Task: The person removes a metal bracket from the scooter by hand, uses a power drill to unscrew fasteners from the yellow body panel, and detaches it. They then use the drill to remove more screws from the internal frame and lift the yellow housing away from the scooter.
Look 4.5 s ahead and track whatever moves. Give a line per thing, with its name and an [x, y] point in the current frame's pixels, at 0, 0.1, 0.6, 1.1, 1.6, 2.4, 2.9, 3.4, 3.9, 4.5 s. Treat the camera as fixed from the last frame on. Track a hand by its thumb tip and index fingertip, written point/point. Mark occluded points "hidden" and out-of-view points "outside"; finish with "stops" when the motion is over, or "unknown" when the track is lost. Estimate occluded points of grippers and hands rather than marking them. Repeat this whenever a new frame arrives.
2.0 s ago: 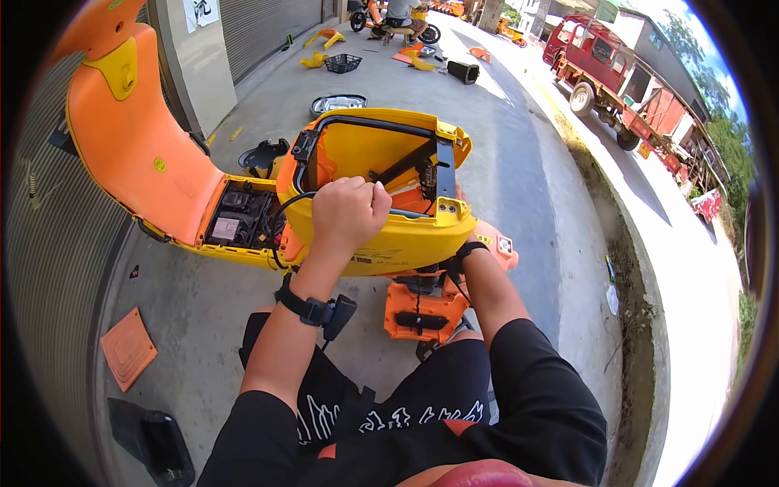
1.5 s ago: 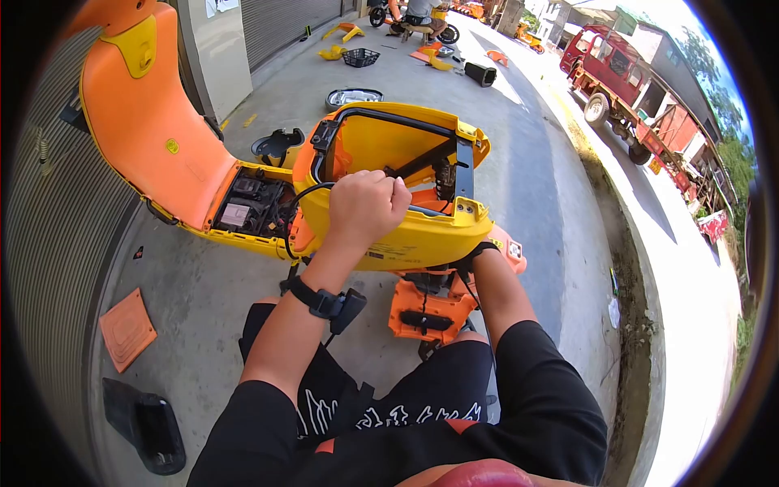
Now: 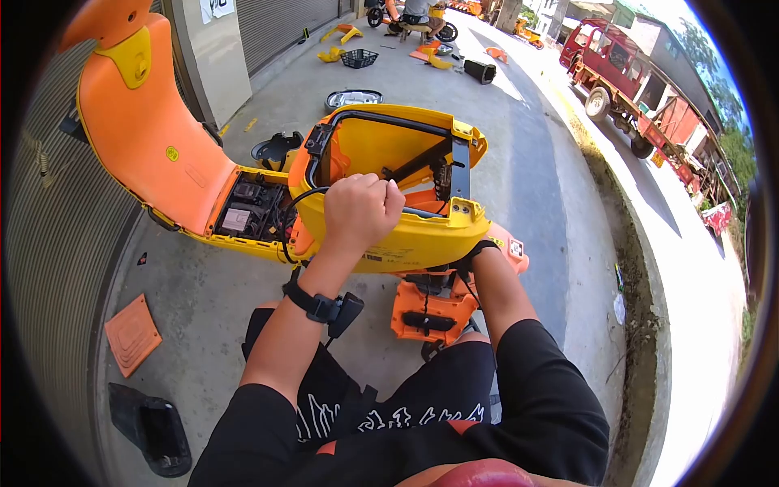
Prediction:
left hand: [392, 185]/[380, 200] [392, 185]/[380, 201] [390, 185]/[378, 200] [391, 186]/[379, 202] [396, 184]/[381, 197] [395, 189]/[375, 198] [393, 187]/[376, 192] [391, 152]/[374, 171] [245, 151]/[264, 179] [263, 286]/[269, 296]
right hand: [450, 207]/[461, 182] [449, 207]/[460, 182] [451, 205]/[460, 181] [446, 199]/[451, 177] [448, 203]/[459, 182] [455, 198]/[465, 177] [485, 244]/[474, 227] [490, 245]/[469, 236] stops

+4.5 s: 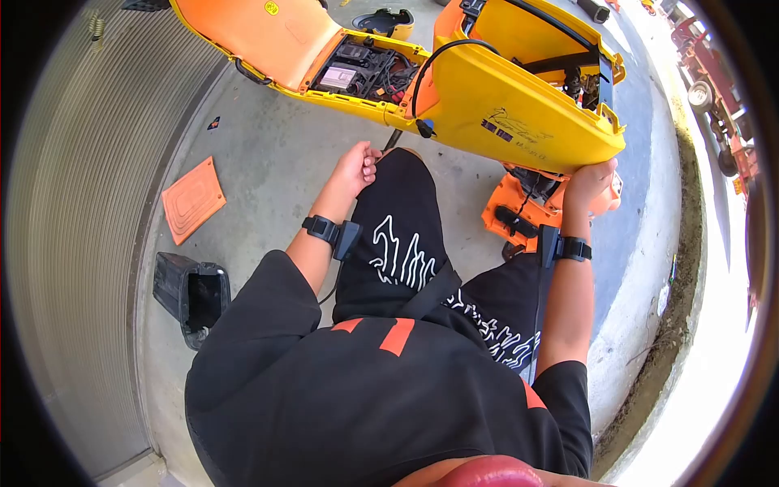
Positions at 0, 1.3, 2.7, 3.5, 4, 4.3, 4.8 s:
black cordless power drill: hidden hidden [566, 304] [379, 100] [375, 97] [366, 88] [366, 88]
left hand: [369, 142]/[374, 153] [459, 202]/[466, 203] [408, 156]/[416, 157] [376, 121]/[387, 117] [374, 119]/[384, 114] [374, 117]/[377, 112] [383, 109]/[379, 103]
right hand: [615, 161]/[595, 146] [582, 301]/[580, 304] [553, 323]/[572, 287] [372, 107]/[379, 101] [369, 104]/[374, 99] [361, 91]/[367, 92] [361, 91]/[367, 92]

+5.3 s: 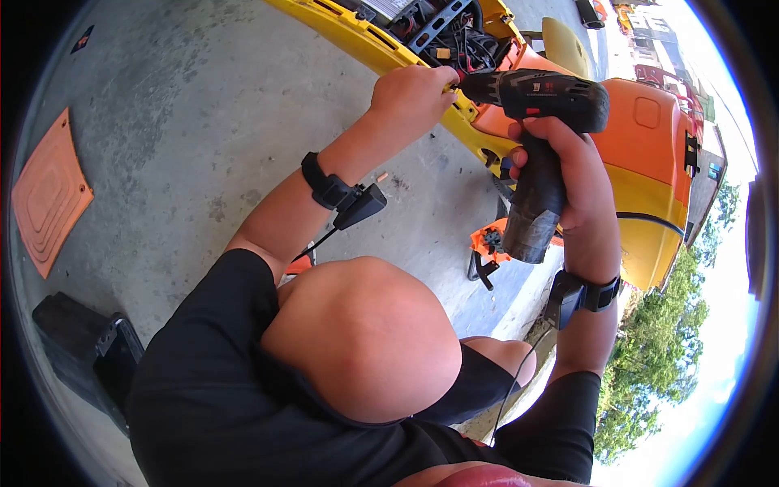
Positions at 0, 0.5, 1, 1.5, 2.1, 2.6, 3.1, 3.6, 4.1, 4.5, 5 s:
black cordless power drill: [540, 122] [544, 127] [552, 146] [506, 272] [495, 323] [503, 330] [500, 333] [489, 314] [522, 352] [530, 371] [527, 463]
small dark screws: hidden hidden hidden [442, 82] hidden hidden [513, 17] hidden hidden hidden hidden
left hand: [453, 95]/[448, 79] [454, 90]/[447, 86] [455, 89]/[448, 85] [451, 52]/[455, 65] [513, 13]/[512, 3] [510, 13]/[500, 4] [525, 1]/[526, 11] [483, 90]/[484, 142] [538, 291]/[550, 319] [519, 370]/[522, 385] [687, 392]/[687, 376]
right hand: [533, 121]/[523, 116] [537, 128]/[524, 119] [543, 159]/[527, 141] [494, 293]/[492, 259] [486, 344]/[481, 323] [490, 346]/[487, 332] [488, 348]/[486, 330] [491, 340]/[491, 299] [519, 368]/[525, 334] [521, 398]/[529, 361] [526, 474]/[520, 468]

